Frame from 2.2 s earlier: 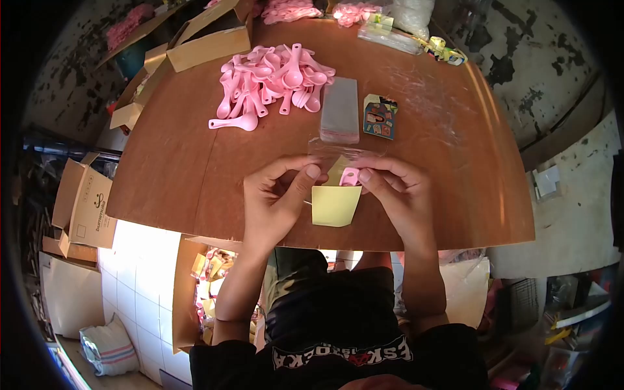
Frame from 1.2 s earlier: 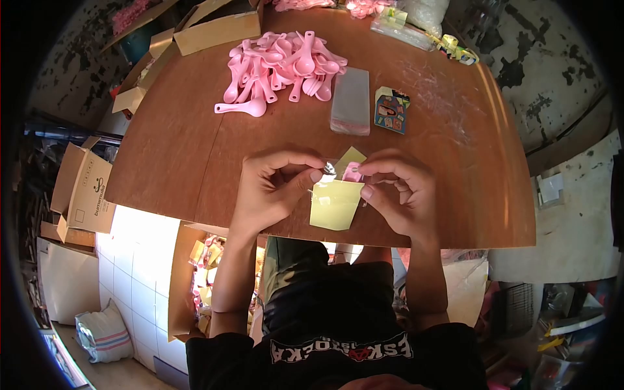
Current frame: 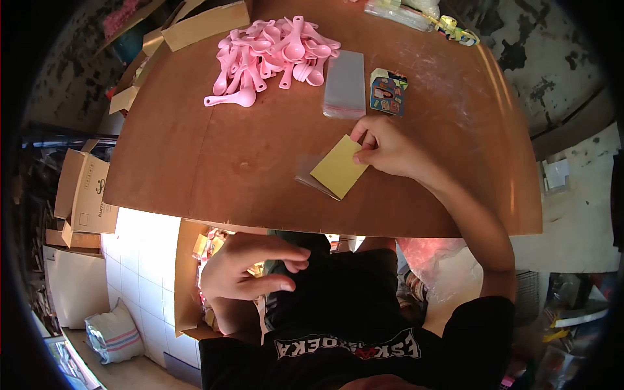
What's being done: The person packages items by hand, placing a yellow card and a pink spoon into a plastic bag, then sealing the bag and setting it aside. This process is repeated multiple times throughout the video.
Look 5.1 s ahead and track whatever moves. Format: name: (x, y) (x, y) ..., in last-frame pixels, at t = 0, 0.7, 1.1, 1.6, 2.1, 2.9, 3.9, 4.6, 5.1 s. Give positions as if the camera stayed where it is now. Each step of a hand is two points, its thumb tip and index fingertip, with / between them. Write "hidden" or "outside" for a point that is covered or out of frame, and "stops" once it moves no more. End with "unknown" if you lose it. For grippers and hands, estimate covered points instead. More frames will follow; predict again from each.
yellow card: (339, 167) (342, 169) (343, 168) (328, 140) (302, 137) (258, 165) (323, 150) (322, 150) (318, 153)
clear plastic bag: (309, 175) (336, 189) (337, 181) (320, 138) (300, 122) (253, 149) (326, 125) (329, 125) (316, 128)
pink plastic spoon: hidden hidden hidden hidden hidden hidden (368, 30) (339, 27) (313, 56)
left hand: (294, 290)/(303, 257) (338, 183)/(331, 139) (338, 180)/(332, 135) (324, 146)/(317, 114) (308, 121)/(307, 92) (268, 147)/(252, 111) (339, 132)/(322, 88) (342, 137)/(323, 89) (332, 136)/(316, 88)
right hand: (356, 160)/(358, 141) (356, 160)/(364, 138) (347, 152)/(351, 142) (339, 126)/(343, 121) (321, 124)/(311, 113) (290, 42)/(297, 34) (346, 32)/(333, 36) (336, 27)/outside (324, 39)/(322, 27)

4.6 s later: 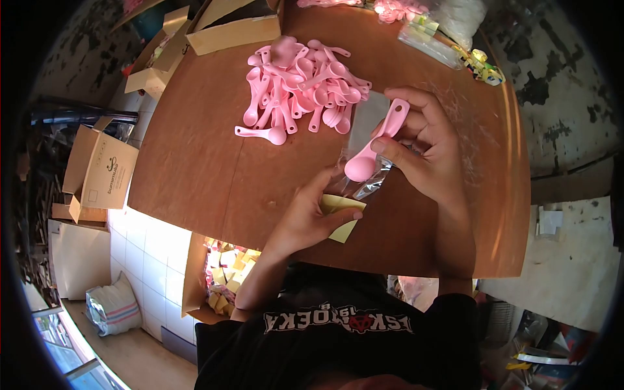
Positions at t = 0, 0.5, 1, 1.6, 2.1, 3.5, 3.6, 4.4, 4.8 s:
yellow card: (342, 217) (338, 220) (335, 200) (339, 227) (349, 221) (338, 215) (338, 214) (348, 202) (354, 196)
clear plastic bag: (351, 200) (341, 202) (342, 184) (340, 210) (345, 203) (348, 198) (347, 198) (344, 186) (356, 183)
pink plastic spoon: (377, 141) (350, 166) (348, 182) (337, 195) hidden (319, 197) (318, 197) (311, 195) (355, 176)
left hand: (360, 215)/(351, 167) (352, 212)/(346, 167) (351, 216)/(326, 147) (342, 188)/(346, 172) (346, 195)/(349, 171) (329, 201)/(328, 188) (329, 202)/(328, 189) (328, 194)/(326, 183) (326, 206)/(309, 160)
right hand: (375, 142)/(387, 90) (362, 151)/(362, 133) (367, 175)/(374, 158) (353, 180)/(356, 164) (364, 179)/(358, 167) (473, 124)/(461, 117) (474, 129)/(475, 122) (446, 133)/(451, 117) (367, 184)/(369, 172)

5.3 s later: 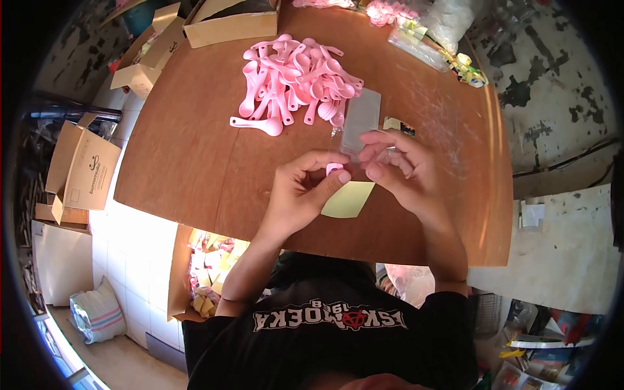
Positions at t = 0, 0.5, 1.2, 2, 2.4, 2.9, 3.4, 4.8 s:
yellow card: (347, 199) (342, 192) (339, 203) (271, 247) hidden hidden hidden hidden
clear plastic bag: (348, 185) (342, 183) (339, 193) (268, 237) hidden hidden hidden hidden
clear plastic bag: hidden hidden hidden hidden (362, 125) (366, 129) (333, 203) (339, 207)
yellow card: hidden hidden hidden hidden hidden hidden (402, 142) (355, 157)
left hand: (345, 179)/(348, 161) (323, 161)/(329, 150) (307, 164)/(321, 155) (254, 239)/(242, 207) (219, 271)/(212, 257) (276, 261)/(284, 252) (335, 218)/(343, 209) (333, 203)/(340, 199)
right hand: (366, 167)/(363, 145) (366, 158)/(359, 150) (367, 166)/(360, 162) (365, 183)/(366, 147) (368, 142)/(368, 137) (381, 136)/(384, 134) (358, 230)/(359, 224) (397, 152)/(401, 137)

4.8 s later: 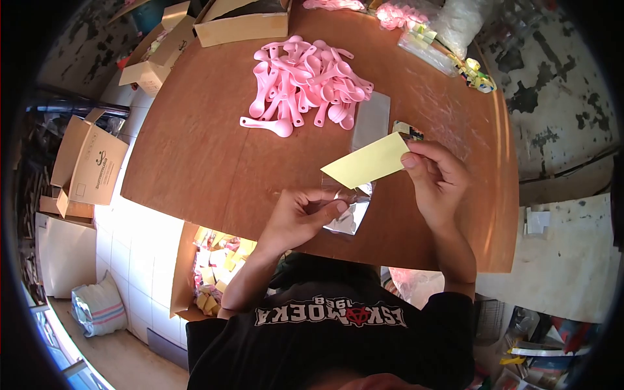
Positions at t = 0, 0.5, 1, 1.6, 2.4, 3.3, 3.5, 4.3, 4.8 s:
clear plastic bag: (348, 210) (340, 208) (340, 207) (295, 209) (328, 202) (354, 211) (353, 209) (364, 223) (375, 193)
yellow card: (366, 161) (340, 214) (327, 235) (295, 234) (322, 225) (344, 225) (345, 225) (353, 237) (367, 199)
pink plastic spoon: hidden hidden hidden hidden (392, 112) (385, 166) (379, 172) (374, 214) (384, 200)
left hand: (342, 205)/(349, 202) (344, 211)/(348, 203) (346, 219)/(350, 194) (306, 221)/(299, 188) (340, 213)/(334, 177) (367, 215)/(365, 182) (364, 209)/(364, 181) (363, 225)/(364, 195) (370, 210)/(362, 167)
right hand: (407, 157)/(412, 142) (363, 205)/(357, 194) (357, 225)/(349, 216) (361, 78)/(360, 74) (400, 116)/(396, 107) (383, 171)/(387, 160) (375, 179)/(386, 143) (377, 195)/(377, 157) (390, 192)/(394, 159)

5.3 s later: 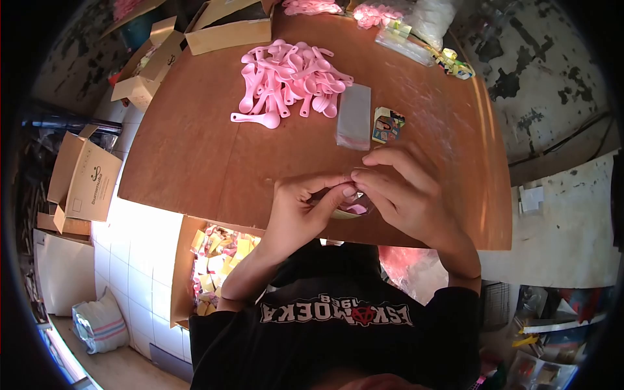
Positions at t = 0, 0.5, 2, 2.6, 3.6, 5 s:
clear plastic bag: (351, 203) (376, 201) (355, 157) (340, 177) (338, 185) hidden
yellow card: (342, 214) (369, 210) (354, 173) (341, 185) (338, 190) hidden
pink plastic spoon: (356, 208) (380, 204) (365, 154) (348, 162) (347, 167) hidden
left hand: (345, 188)/(350, 176) (364, 198)/(376, 178) (355, 177)/(349, 143) (318, 159)/(321, 155) (321, 169)/(327, 160) (328, 160)/(337, 141)
right hand: (367, 185)/(364, 172) (398, 175)/(403, 171) (378, 147)/(374, 133) (359, 159)/(353, 154) (358, 173)/(353, 165) (365, 154)/(365, 152)

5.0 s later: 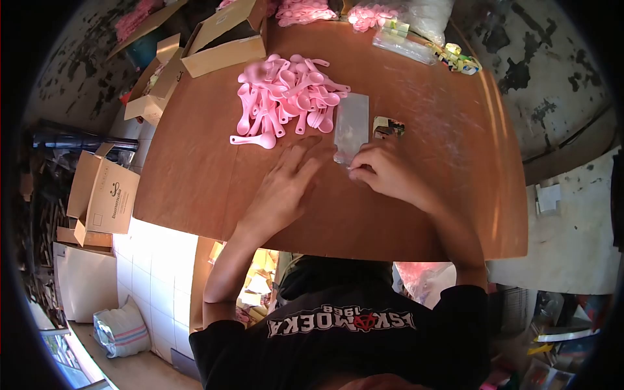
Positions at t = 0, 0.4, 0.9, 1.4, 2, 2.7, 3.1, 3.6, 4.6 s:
clear plastic bag: (349, 141) (340, 188) (317, 174) (313, 177) (316, 193) (300, 190) (287, 201) (289, 192) (329, 205)
yellow card: (387, 129) (389, 137) (384, 140) (371, 144) (321, 189) (289, 205) (278, 218) (280, 207) (324, 213)
pink plastic spoon: hidden hidden hidden hidden hidden hidden hidden (322, 126) (348, 154)
left hand: (316, 182)/(323, 163) (325, 193)/(327, 183) (310, 171)/(309, 157) (305, 173)/(302, 158) (323, 190)/(326, 176) (307, 202)/(298, 175) (294, 209)/(284, 186) (295, 198)/(286, 175) (336, 207)/(330, 174)
right hand: (356, 172)/(357, 170) (389, 155)/(389, 146) (395, 155)/(395, 145) (397, 146)/(399, 140) (345, 175)/(342, 166) (319, 179)/(307, 170) (290, 91)/(286, 83) (341, 87)/(337, 83) (367, 123)/(364, 118)

